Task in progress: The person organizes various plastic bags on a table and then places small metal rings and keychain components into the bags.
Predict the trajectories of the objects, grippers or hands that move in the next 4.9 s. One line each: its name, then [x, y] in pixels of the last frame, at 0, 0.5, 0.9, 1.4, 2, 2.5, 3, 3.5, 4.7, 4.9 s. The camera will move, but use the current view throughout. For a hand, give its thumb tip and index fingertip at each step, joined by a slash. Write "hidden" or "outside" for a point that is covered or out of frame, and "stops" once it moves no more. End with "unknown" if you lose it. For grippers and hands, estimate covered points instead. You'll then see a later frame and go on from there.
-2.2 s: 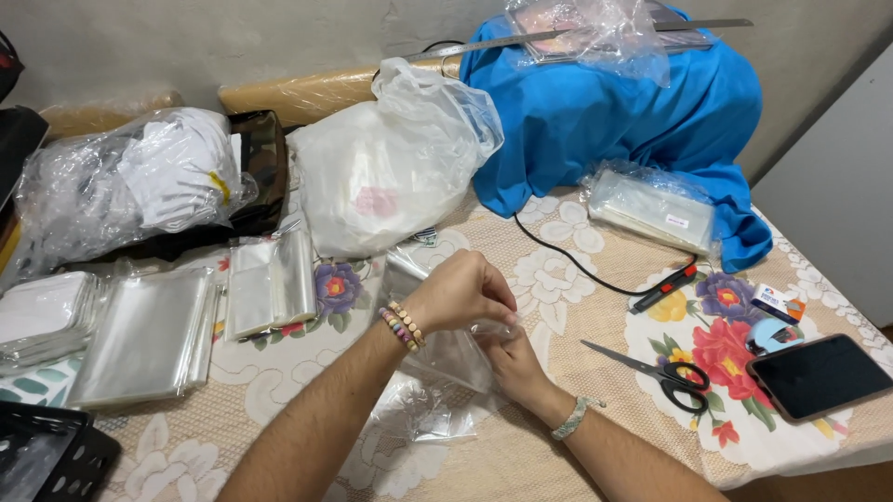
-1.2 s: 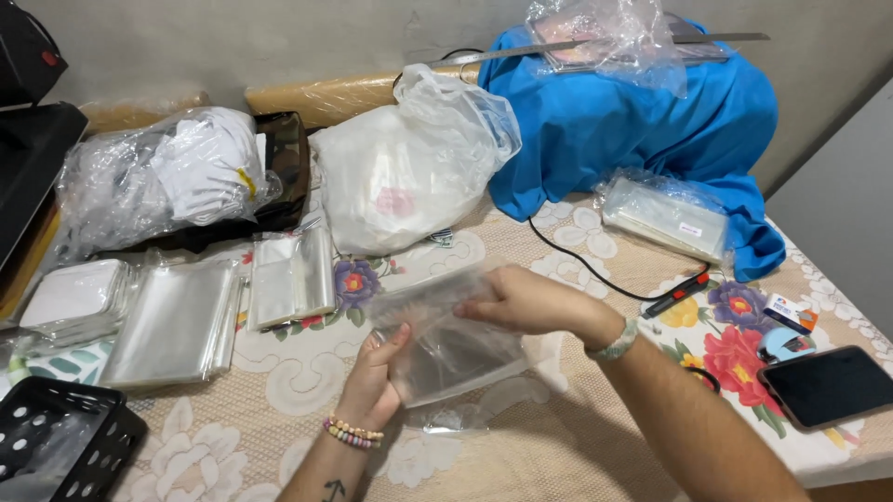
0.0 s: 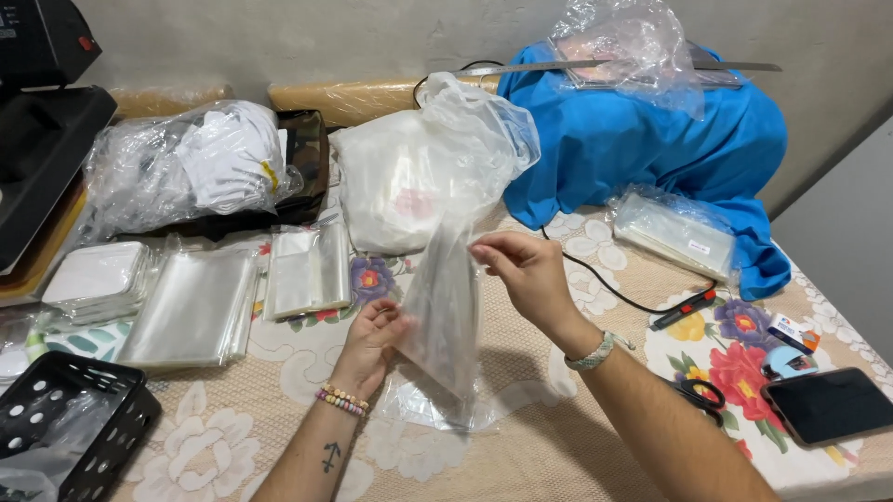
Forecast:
bundle of clear plastic bags: [442, 314] [457, 292] [468, 288] [465, 287] [467, 292] [465, 293] [465, 294] [470, 295] [470, 307] [465, 308]
left hand: [409, 320]/[392, 305] [435, 311]/[426, 294] [444, 289]/[421, 233] [431, 281]/[417, 277] [426, 284]/[415, 280] [414, 291]/[406, 287] [415, 289]/[409, 291] [427, 295]/[420, 294] [419, 268]/[407, 247] [421, 274]/[424, 260]
right hand: [473, 249]/[471, 242] [499, 254]/[497, 246] [524, 263]/[525, 256] [488, 286]/[490, 289] [486, 289]/[480, 269] [489, 302]/[490, 286] [493, 298]/[496, 297] [508, 299]/[517, 294] [520, 274]/[537, 268] [515, 285]/[507, 278]

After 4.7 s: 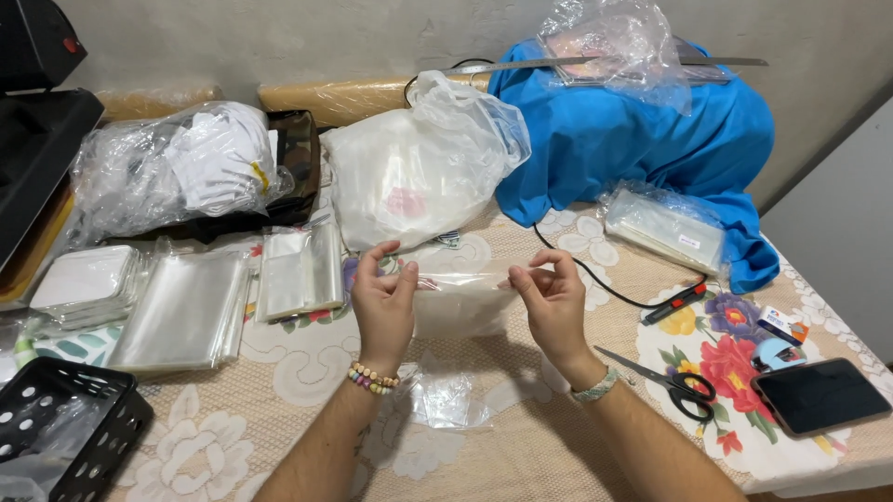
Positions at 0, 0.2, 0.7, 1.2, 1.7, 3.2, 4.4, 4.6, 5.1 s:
bundle of clear plastic bags: [462, 303] [457, 304] [457, 311] [460, 311] [433, 299] [175, 294] [314, 274] [312, 271] [268, 274]
stack of narrow clear bags: [300, 269] [300, 269] [300, 269] [300, 269] [300, 269] [278, 265] [327, 253] [323, 254] [313, 264]
left hand: [411, 265]/[399, 244] [412, 271]/[415, 257] [432, 288]/[435, 283] [449, 308]/[453, 286] [394, 266]/[390, 261] [127, 248]/[117, 252] [282, 238]/[277, 242] [280, 239]/[264, 239] [220, 350]/[169, 382]
right hand: [511, 270]/[528, 263] [506, 280]/[498, 274] [497, 295]/[497, 283] [488, 298]/[479, 290] [452, 254]/[451, 240] [269, 306]/[290, 288] [319, 255]/[351, 246] [317, 259]/[352, 244] [318, 266]/[344, 248]

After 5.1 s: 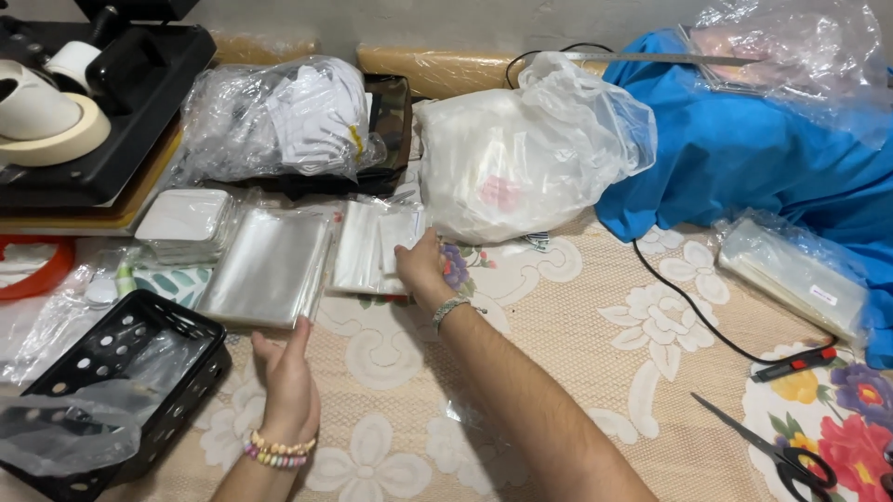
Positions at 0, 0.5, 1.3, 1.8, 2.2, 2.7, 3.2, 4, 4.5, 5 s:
empty clear plastic wrapper: [463, 418] [484, 417] [517, 415] [461, 390] [257, 238] hidden hidden hidden hidden hidden
stack of wide clear bags: [269, 266] [270, 248] [280, 251] stops
labelled pack of clear bags: [791, 276] [791, 276] [791, 276] [791, 276] [791, 276] [787, 262] [798, 257] [762, 275] [778, 275] [787, 280]
black perforated basket: [123, 390] [123, 390] [123, 390] hidden hidden hidden hidden hidden [132, 391] [409, 378]
left hand: [307, 320]/[252, 339] [286, 274]/[251, 292] [494, 400]/[508, 367] [438, 364]/[433, 355] [277, 207]/[242, 214] [374, 283]/[341, 239] [469, 314]/[458, 280] [516, 383]/[518, 366] [219, 390]/[198, 379] [434, 430]/[435, 422]
right hand: [402, 246]/[429, 231] [387, 244]/[408, 227] [539, 420]/[528, 367] [549, 370]/[543, 346] [589, 334]/[593, 293] [766, 272]/[786, 287] [853, 245]/[828, 252] [800, 278]/[857, 273] [790, 244]/[848, 234] [630, 298]/[634, 260]

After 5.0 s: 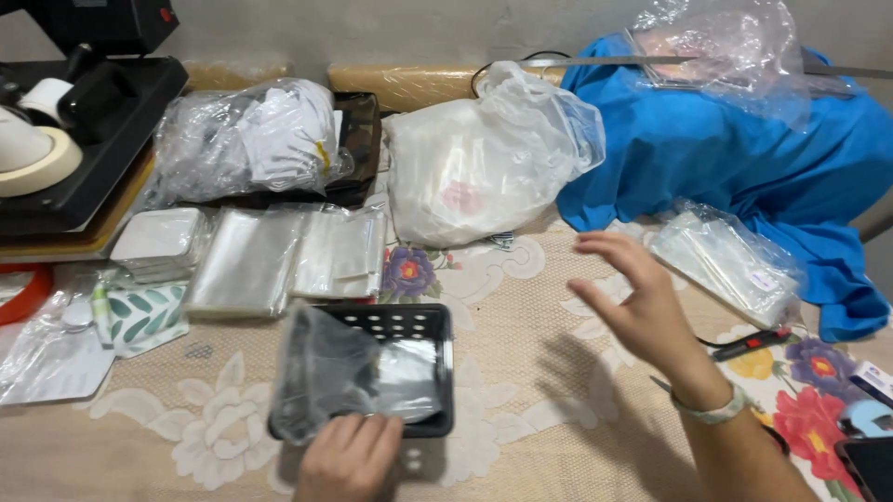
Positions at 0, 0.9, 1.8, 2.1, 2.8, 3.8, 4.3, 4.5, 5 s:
black perforated basket: [363, 372] [494, 326] [337, 352] stops
translucent bag of keychain parts: [325, 370] [470, 306] [556, 289] [541, 336] [535, 362] [543, 375] stops
bunch of small clear pouches: [409, 379] [409, 379] [409, 379] [409, 379] [409, 379] [409, 379] [371, 353] [367, 350] [357, 341]
left hand: [392, 423]/[395, 416] [430, 277]/[425, 257] [288, 318]/[270, 291] [464, 365]/[478, 328] [483, 386]/[480, 394] [361, 364]/[369, 359] [355, 400]/[371, 341] [370, 375]/[361, 334] [351, 399]/[345, 366]
right hand: [569, 285]/[572, 250] [499, 266]/[482, 265] [615, 281]/[606, 276] [583, 368]/[570, 363] [523, 375]/[506, 360] [530, 390]/[525, 357] [541, 394]/[551, 405] [531, 397]/[543, 394] [533, 387]/[541, 395]

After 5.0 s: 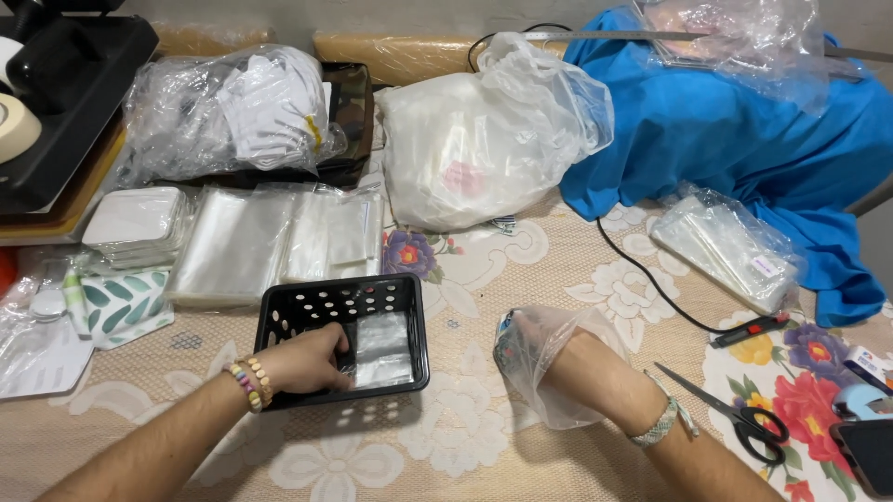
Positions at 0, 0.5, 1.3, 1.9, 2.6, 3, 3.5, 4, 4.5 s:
black perforated basket: [342, 340] [342, 340] [342, 340] [337, 344] [403, 358] [440, 365] [424, 364] [404, 357] [404, 357]
translucent bag of keychain parts: [553, 363] [554, 357] [556, 357] [560, 352] [574, 339] stops
bunch of small clear pouches: [382, 350] [382, 350] [382, 350] [382, 350] [382, 350] [423, 333] [427, 304] [471, 300] [477, 299]
small packet of metal rings: hidden [341, 361] [350, 367] [414, 402] [414, 402] [414, 402] [414, 402] [441, 399] [436, 400]
left hand: [352, 389]/[344, 355] [333, 351]/[331, 352] [343, 380]/[343, 362] [321, 331]/[324, 298] [355, 355]/[347, 356] [391, 355]/[391, 337] [375, 356]/[373, 337] [422, 440]/[444, 338] [421, 421]/[435, 369]
right hand: [544, 377]/[551, 386] [540, 369]/[510, 319] [536, 366]/[517, 323] [546, 354]/[517, 317] [466, 381]/[465, 358] [426, 381]/[421, 317] [461, 324]/[438, 332] [475, 299]/[464, 295] [477, 299]/[469, 289]

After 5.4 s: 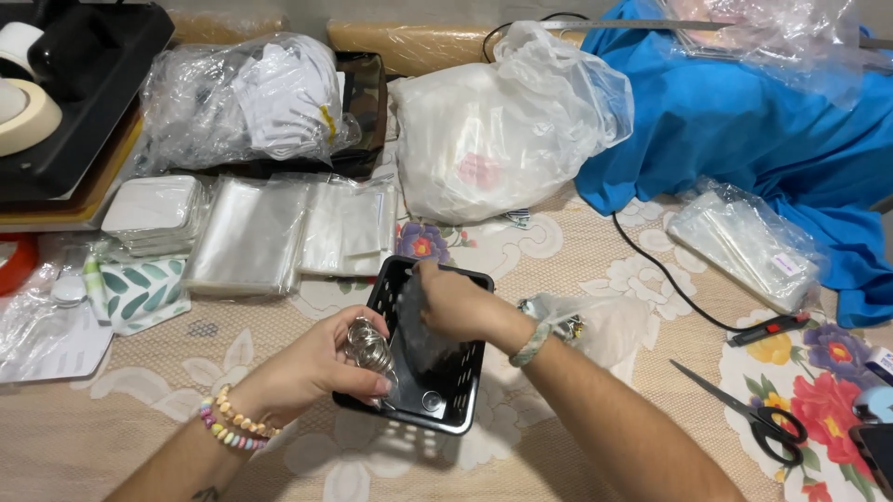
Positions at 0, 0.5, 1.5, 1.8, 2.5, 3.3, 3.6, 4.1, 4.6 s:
bunch of small clear pouches: [419, 323] [406, 342] [415, 339] [415, 339] [429, 348] [417, 361] [415, 346] [431, 366] [434, 368]
small packet of metal rings: [368, 350] [338, 363] [352, 360] [378, 350] [400, 342] [345, 347] [342, 348] [394, 371] [390, 366]
left hand: [390, 387]/[387, 337] [391, 389]/[386, 341] [379, 377]/[372, 330] [389, 369]/[381, 321] [391, 368]/[385, 322] [384, 374]/[380, 327] [388, 371]/[384, 324] [411, 395]/[418, 343] [406, 390]/[411, 346]
right hand: [430, 311]/[420, 281] [411, 327]/[418, 277] [419, 391]/[422, 390] [424, 362]/[421, 363] [443, 290]/[427, 296] [395, 332]/[415, 341] [417, 322]/[444, 321] [423, 320]/[436, 311] [429, 335]/[437, 334]

